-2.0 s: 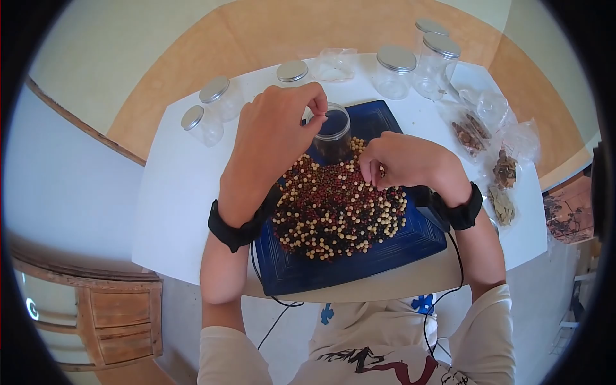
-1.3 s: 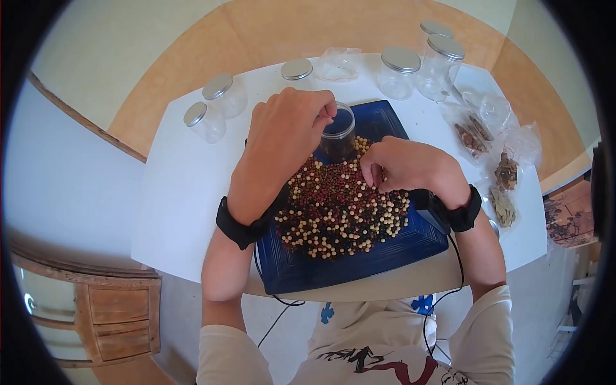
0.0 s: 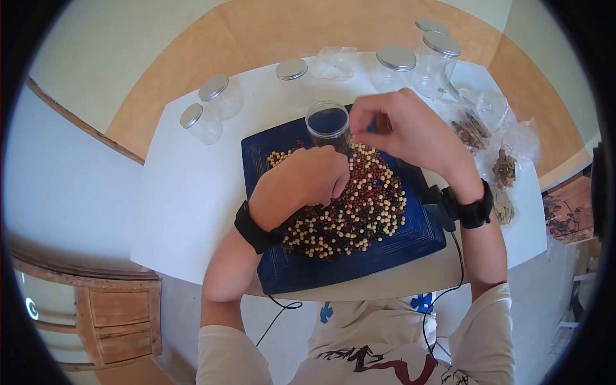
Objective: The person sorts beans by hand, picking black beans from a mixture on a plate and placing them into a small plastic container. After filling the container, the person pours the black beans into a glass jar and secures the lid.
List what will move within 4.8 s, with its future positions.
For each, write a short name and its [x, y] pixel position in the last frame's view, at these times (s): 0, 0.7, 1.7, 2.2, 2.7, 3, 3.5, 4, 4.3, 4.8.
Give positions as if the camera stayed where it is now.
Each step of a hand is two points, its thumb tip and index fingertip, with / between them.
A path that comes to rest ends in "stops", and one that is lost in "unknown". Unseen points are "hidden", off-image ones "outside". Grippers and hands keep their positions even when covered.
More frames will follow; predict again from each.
small dark bean: hidden hidden hidden hidden hidden hidden [355, 144] [343, 123] hidden hidden
left hand: [328, 191]/[326, 193] [334, 170]/[340, 163] [341, 172]/[343, 167] [317, 119]/[319, 112] [314, 122]/[317, 119] [324, 130]/[327, 125] [336, 194]/[339, 196] [326, 203]/[335, 195] [337, 192]/[331, 196] [328, 196]/[330, 196]
right hand: [362, 134]/[363, 125] [390, 182]/[382, 174] [393, 182]/[385, 172] [396, 181]/[388, 173] [399, 187]/[391, 176] [393, 188]/[386, 176] [366, 151]/[363, 146] [352, 117]/[354, 115] [365, 124]/[364, 116] [391, 186]/[385, 174]

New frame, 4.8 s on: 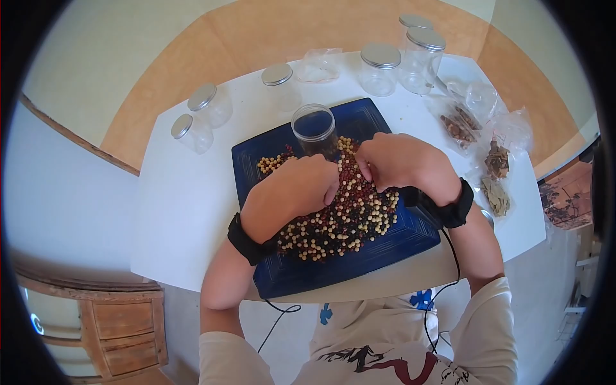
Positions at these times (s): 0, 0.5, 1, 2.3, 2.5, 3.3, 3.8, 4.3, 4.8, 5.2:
small dark bean: hidden [361, 178] [325, 123] hidden hidden hidden hidden hidden hidden hidden
left hand: [318, 198]/[320, 199] [311, 197]/[323, 197] [317, 189]/[318, 195] [302, 121]/[294, 111] [303, 121]/[295, 111] [294, 152]/[291, 147] [315, 188]/[310, 194] [308, 190]/[307, 187] [302, 133]/[295, 122] [302, 111]/[297, 108]
right hand: [381, 185]/[374, 173] [370, 180]/[365, 171] [335, 119]/[336, 115] [355, 188]/[351, 187] [354, 191]/[350, 188] [335, 131]/[330, 126] [333, 119]/[333, 112] [341, 134]/[337, 125] [380, 179]/[374, 173] [379, 183]/[375, 178]

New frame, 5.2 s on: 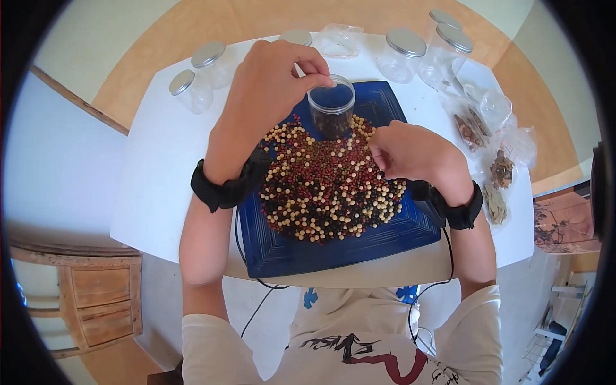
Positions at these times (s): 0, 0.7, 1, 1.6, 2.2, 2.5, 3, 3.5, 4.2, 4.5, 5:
small dark bean: hidden hidden hidden hidden hidden hidden hidden hidden hidden [337, 171] [341, 96]
left hand: [326, 79]/[320, 75] [304, 129]/[298, 123] [275, 140]/[281, 138] [258, 148]/[260, 141] [283, 132]/[288, 127] [294, 86]/[296, 85] [288, 157]/[295, 148] [260, 152]/[264, 149] [252, 155]/[262, 146] [253, 159]/[264, 149] [251, 160]/[261, 149]
right hand: [390, 170]/[387, 163] [360, 91]/[368, 90] [358, 93]/[361, 84] [378, 103]/[378, 101] [402, 149]/[398, 145] [402, 158]/[399, 151] [357, 170]/[351, 164] [351, 174]/[345, 168] [349, 178]/[341, 173] [348, 168]/[341, 164] [352, 97]/[356, 89]

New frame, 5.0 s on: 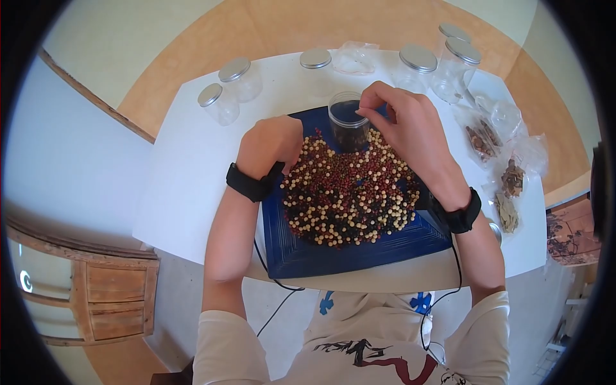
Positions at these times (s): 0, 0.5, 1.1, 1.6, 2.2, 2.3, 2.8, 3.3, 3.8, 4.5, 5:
small dark bean: hidden hidden [321, 92] [339, 96] [339, 94] hidden hidden hidden hidden hidden hidden
small dark bean: hidden hidden hidden hidden [357, 142] [359, 125] [359, 111] hidden hidden hidden hidden
small dark bean: hidden hidden hidden hidden hidden hidden hidden hidden [321, 92] [330, 105] hidden
small dark bean: hidden hidden hidden hidden hidden hidden hidden hidden hidden [343, 139] [355, 114]
left hand: [276, 170]/[285, 160] [277, 162]/[283, 151] [312, 96]/[309, 91] [330, 92]/[329, 89] [331, 96]/[328, 90] [328, 96]/[325, 88] [287, 172]/[297, 159] [282, 173]/[291, 162] [313, 89]/[310, 86] [321, 99]/[318, 95] [306, 171]/[311, 167]
right hand: [367, 112]/[370, 105] [353, 153]/[352, 146] [362, 184]/[354, 180] [362, 182]/[353, 183] [365, 143]/[363, 138] [369, 127]/[366, 120] [372, 112]/[370, 105] [351, 159]/[347, 154] [359, 189]/[353, 186] [353, 145]/[348, 139] [365, 116]/[364, 106]

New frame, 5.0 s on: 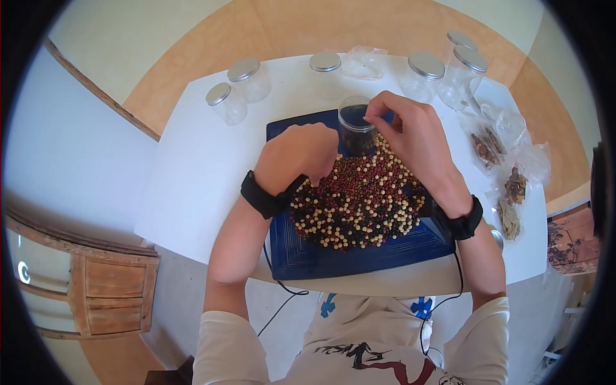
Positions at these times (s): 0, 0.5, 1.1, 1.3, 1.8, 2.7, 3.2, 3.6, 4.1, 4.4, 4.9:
small dark bean: hidden hidden hidden hidden hidden hidden hidden hidden [343, 149] [369, 108] [366, 109]
left hand: [314, 173]/[319, 170] [320, 170]/[314, 173] [345, 107]/[341, 101] [354, 98]/[351, 92] [355, 101]/[354, 96] [326, 179]/[328, 175] [327, 178]/[330, 175] [327, 187]/[334, 173] [334, 148]/[334, 139] [361, 106]/[358, 100] [356, 107]/[351, 104]
right hand: [374, 120]/[374, 111] [372, 134]/[369, 127] [348, 195]/[344, 192] [346, 198]/[341, 195] [344, 200]/[337, 198] [379, 119]/[379, 114] [369, 147]/[366, 139] [356, 194]/[348, 186] [350, 194]/[345, 193] [350, 195]/[346, 194] [353, 189]/[349, 185]

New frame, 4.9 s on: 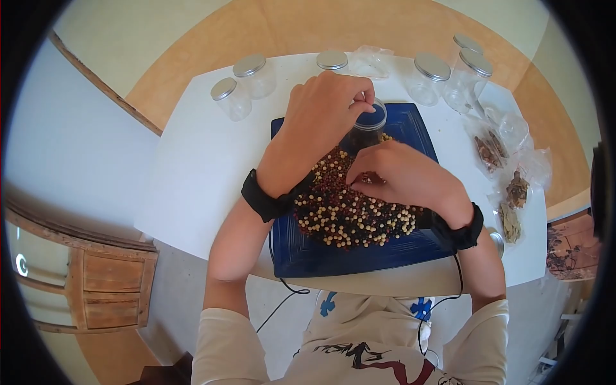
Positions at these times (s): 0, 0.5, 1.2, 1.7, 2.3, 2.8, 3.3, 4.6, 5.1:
small dark bean: [349, 185] [372, 116] [373, 112] hidden hidden hidden hidden hidden hidden
small dark bean: hidden hidden hidden [346, 160] [374, 105] [374, 105] hidden hidden hidden
left hand: [364, 106]/[359, 102] [344, 145]/[340, 138] [332, 184]/[330, 185] [339, 156]/[339, 149] [368, 102]/[364, 96] [368, 104]/[365, 98] [335, 163]/[338, 154] [322, 188]/[330, 182] [332, 173]/[339, 168]
right hand: [358, 187]/[354, 183] [381, 120]/[385, 117] [380, 113]/[393, 116] [380, 112]/[392, 116] [376, 193]/[375, 189] [374, 195]/[373, 193] [379, 143]/[378, 138] [376, 199]/[370, 192] [376, 203]/[370, 197]

